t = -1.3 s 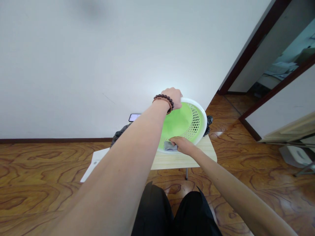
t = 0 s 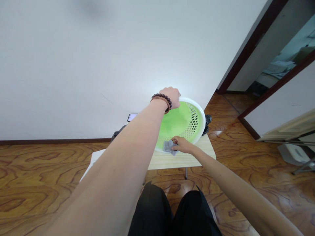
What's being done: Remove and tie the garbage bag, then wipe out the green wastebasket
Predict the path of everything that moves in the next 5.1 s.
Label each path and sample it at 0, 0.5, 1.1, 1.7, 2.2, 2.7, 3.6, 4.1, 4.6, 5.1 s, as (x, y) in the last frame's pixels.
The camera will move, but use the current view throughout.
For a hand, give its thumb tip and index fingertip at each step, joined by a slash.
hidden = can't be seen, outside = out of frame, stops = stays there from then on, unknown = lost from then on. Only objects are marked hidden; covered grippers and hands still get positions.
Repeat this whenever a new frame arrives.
small gray wiping cloth: (170, 147) (172, 129) (166, 141) (166, 129) (168, 144) (167, 147) (169, 147) (167, 135) (172, 150) (173, 133)
right hand: (172, 149)/(171, 141) (175, 132)/(172, 129) (171, 148)/(164, 143) (172, 133)/(167, 128) (174, 152)/(165, 145) (172, 154)/(165, 146) (174, 156)/(167, 148) (173, 136)/(167, 131) (178, 160)/(168, 151) (175, 136)/(169, 132)

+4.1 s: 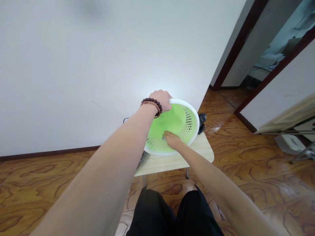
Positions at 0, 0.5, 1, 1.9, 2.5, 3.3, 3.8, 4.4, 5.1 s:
small gray wiping cloth: (164, 137) (169, 152) (170, 134) (163, 131) (169, 148) (165, 139) (169, 155) (160, 143) (160, 137)
left hand: (169, 107)/(170, 104) (169, 107)/(170, 103) (169, 107)/(169, 104) (169, 107)/(170, 103) (171, 107)/(172, 96) (169, 107)/(171, 102) stops
right hand: (170, 137)/(164, 133) (176, 161)/(166, 153) (171, 137)/(166, 134) (170, 137)/(163, 131) (175, 157)/(166, 150) (169, 138)/(164, 134) (176, 156)/(166, 150) (163, 150)/(159, 141) (164, 140)/(160, 132)

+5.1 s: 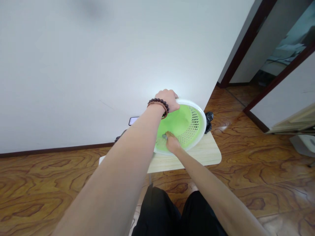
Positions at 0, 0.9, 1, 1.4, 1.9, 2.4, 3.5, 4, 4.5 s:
small gray wiping cloth: (165, 136) (172, 133) (172, 139) (175, 131) (170, 138) (175, 144) (173, 131) (168, 149) (166, 134)
right hand: (169, 140)/(165, 131) (178, 139)/(172, 130) (179, 142)/(172, 135) (180, 134)/(174, 127) (173, 145)/(167, 139) (181, 146)/(172, 141) (177, 134)/(171, 130) (172, 158)/(163, 149) (171, 138)/(165, 132)

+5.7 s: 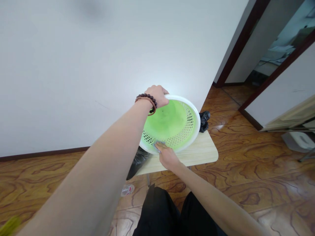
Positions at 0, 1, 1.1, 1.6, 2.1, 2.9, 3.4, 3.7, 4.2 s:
small gray wiping cloth: (159, 145) (159, 144) (161, 144) (175, 143) (173, 144) (171, 143) (170, 138) (169, 130) (171, 147)
left hand: (166, 104)/(169, 98) (170, 103)/(169, 98) (174, 103)/(170, 98) (160, 102)/(166, 83) (165, 105)/(168, 102) (166, 105)/(169, 101) stops
right hand: (162, 153)/(154, 144) (161, 150)/(155, 141) (165, 152)/(158, 143) (177, 149)/(173, 146) (176, 148)/(171, 144) (172, 148)/(168, 144) (175, 141)/(169, 137) (173, 134)/(167, 130) (176, 152)/(167, 146)

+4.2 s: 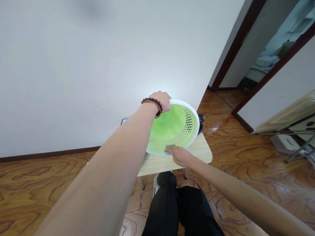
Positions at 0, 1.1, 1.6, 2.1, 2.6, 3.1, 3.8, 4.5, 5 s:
small gray wiping cloth: (169, 149) (164, 134) (169, 148) (173, 131) (169, 153) (166, 137) (165, 129) (173, 152) (171, 133)
right hand: (174, 154)/(165, 149) (170, 139)/(164, 133) (174, 156)/(166, 148) (172, 136)/(169, 132) (175, 156)/(167, 149) (170, 142)/(165, 137) (171, 134)/(165, 129) (177, 161)/(170, 153) (172, 136)/(168, 133)

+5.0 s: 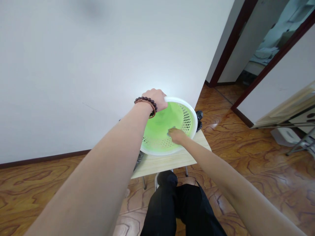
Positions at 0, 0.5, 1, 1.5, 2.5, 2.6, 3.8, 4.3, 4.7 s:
small gray wiping cloth: (171, 132) (176, 152) (173, 127) (176, 146) (172, 152) (174, 154) (168, 147) (159, 139) (166, 155)
right hand: (172, 135)/(168, 132) (181, 157)/(174, 151) (173, 132)/(171, 130) (180, 156)/(173, 149) (177, 161)/(169, 152) (180, 161)/(171, 152) (176, 154)/(167, 143) (162, 146)/(158, 138) (173, 163)/(165, 153)

